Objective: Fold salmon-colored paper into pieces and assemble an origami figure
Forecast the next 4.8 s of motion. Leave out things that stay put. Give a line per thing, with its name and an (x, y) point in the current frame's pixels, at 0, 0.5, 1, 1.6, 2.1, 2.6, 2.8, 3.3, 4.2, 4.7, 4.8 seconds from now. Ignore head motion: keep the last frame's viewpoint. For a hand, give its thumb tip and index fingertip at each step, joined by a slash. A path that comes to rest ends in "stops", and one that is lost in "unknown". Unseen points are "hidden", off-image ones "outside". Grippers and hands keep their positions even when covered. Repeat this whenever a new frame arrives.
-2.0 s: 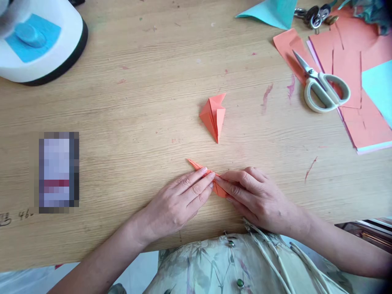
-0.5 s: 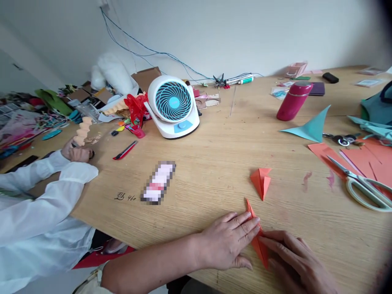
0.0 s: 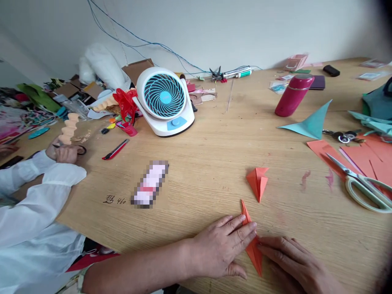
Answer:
left hand: (251, 281)/(256, 234) (250, 279)/(255, 232) (239, 253)/(252, 236) (236, 247)/(250, 236) (242, 251)/(253, 235) (241, 250)/(251, 236) (241, 250)/(250, 237) (240, 252)/(252, 235) (250, 235)/(259, 210) (241, 222)/(243, 224) (242, 223)/(243, 225)
right hand: (272, 267)/(256, 248) (273, 256)/(254, 238) (275, 253)/(253, 233) (273, 250)/(257, 241) (273, 253)/(256, 240) (271, 253)/(253, 236) (271, 255)/(252, 235) (269, 256)/(251, 241) (267, 256)/(249, 233) stops

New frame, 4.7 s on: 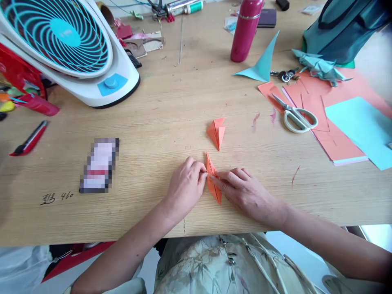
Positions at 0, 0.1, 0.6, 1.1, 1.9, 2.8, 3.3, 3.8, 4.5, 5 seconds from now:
slender folded salmon paper piece: (213, 178) (214, 177) (219, 177) (227, 168) (210, 149) (201, 148) (195, 145) (204, 159) (212, 171) (214, 169)
left hand: (203, 173)/(205, 175) (205, 174)/(205, 175) (220, 176)/(220, 174) (232, 170)/(226, 165) (215, 148)/(211, 152) (209, 146)/(201, 152) (201, 143)/(194, 148) (212, 157)/(201, 164) (218, 168)/(212, 176) (221, 166)/(213, 174)
right hand: (223, 191)/(208, 179) (224, 192)/(209, 180) (235, 197)/(222, 191) (233, 172)/(232, 175) (209, 155)/(227, 168) (208, 165)/(217, 177) (219, 170)/(226, 180) (221, 177)/(218, 173) (215, 170)/(218, 175) (213, 171)/(220, 175)

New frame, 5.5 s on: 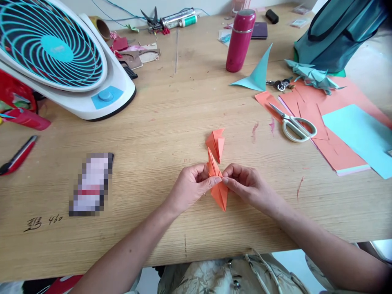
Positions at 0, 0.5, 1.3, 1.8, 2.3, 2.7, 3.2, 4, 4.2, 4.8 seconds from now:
slender folded salmon paper piece: (217, 180) (215, 182) (214, 181) (208, 179) (205, 180) (208, 185) (206, 187) (204, 179) stops
left hand: (225, 178)/(215, 183) (225, 185)/(213, 185) (218, 180)/(215, 182) (212, 181)/(207, 181) (211, 183)/(211, 183) (213, 186)/(208, 193) (210, 187)/(202, 199) (209, 182)/(201, 184) (208, 181)/(204, 181) (206, 178)/(204, 182)

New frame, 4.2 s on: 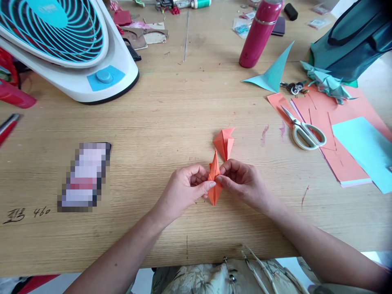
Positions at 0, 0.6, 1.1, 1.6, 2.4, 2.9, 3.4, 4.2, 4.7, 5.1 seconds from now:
slender folded salmon paper piece: (214, 178) (212, 178) (208, 171) (206, 168) (198, 166) (216, 182) (212, 190) (214, 185) stops
left hand: (217, 184)/(212, 183) (215, 180)/(212, 184) (212, 172)/(202, 181) (208, 168)/(200, 179) (205, 164)/(199, 172) (222, 180)/(214, 185) (195, 189)/(190, 171) (212, 193)/(215, 193) (209, 189)/(212, 190) (210, 194)/(215, 196)
right hand: (214, 180)/(219, 178) (213, 181)/(217, 178) (207, 186)/(214, 191) (205, 186)/(207, 201) (216, 183)/(229, 198) (218, 179)/(223, 182) (217, 186)/(217, 191) (228, 203)/(226, 200) (227, 195)/(225, 196) (225, 195)/(224, 197)

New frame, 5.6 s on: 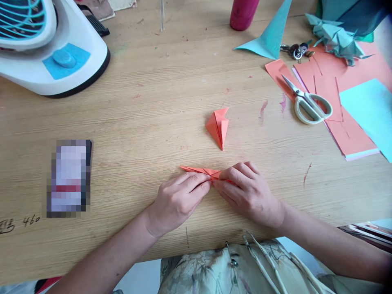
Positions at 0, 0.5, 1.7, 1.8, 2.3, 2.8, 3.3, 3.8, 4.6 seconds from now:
slender folded salmon paper piece: (208, 174) (208, 175) (214, 184) (213, 184) (217, 183) (218, 182) stops
left hand: (204, 187)/(212, 185) (210, 183)/(213, 185) (215, 192)/(221, 192) (215, 192)/(219, 192) (219, 190)/(219, 191) (218, 188)/(217, 193) (217, 185)/(216, 192) stops
right hand: (219, 184)/(216, 187) (240, 188)/(236, 188) (241, 196)/(235, 193) (239, 194)/(234, 192) (236, 188)/(236, 190) (240, 187)/(239, 191) (239, 186)/(240, 191) (246, 203)/(227, 191) (251, 203)/(233, 188)

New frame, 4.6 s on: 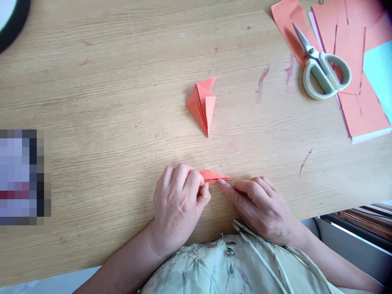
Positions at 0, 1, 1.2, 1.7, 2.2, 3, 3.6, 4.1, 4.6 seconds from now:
left hand: (202, 179)/(200, 188) (203, 180)/(200, 190) (202, 179)/(200, 189) (202, 180)/(200, 189) (201, 180)/(199, 190) (198, 183)/(206, 177) (191, 184)/(198, 188) (194, 183)/(200, 189) (194, 184)/(203, 185)
right hand: (238, 198)/(219, 184) (242, 195)/(228, 179) (242, 197)/(227, 183) (238, 196)/(224, 183) (238, 197)/(225, 183) (236, 197)/(219, 184) (230, 198)/(211, 184) (232, 197)/(205, 185) (231, 197)/(206, 183)

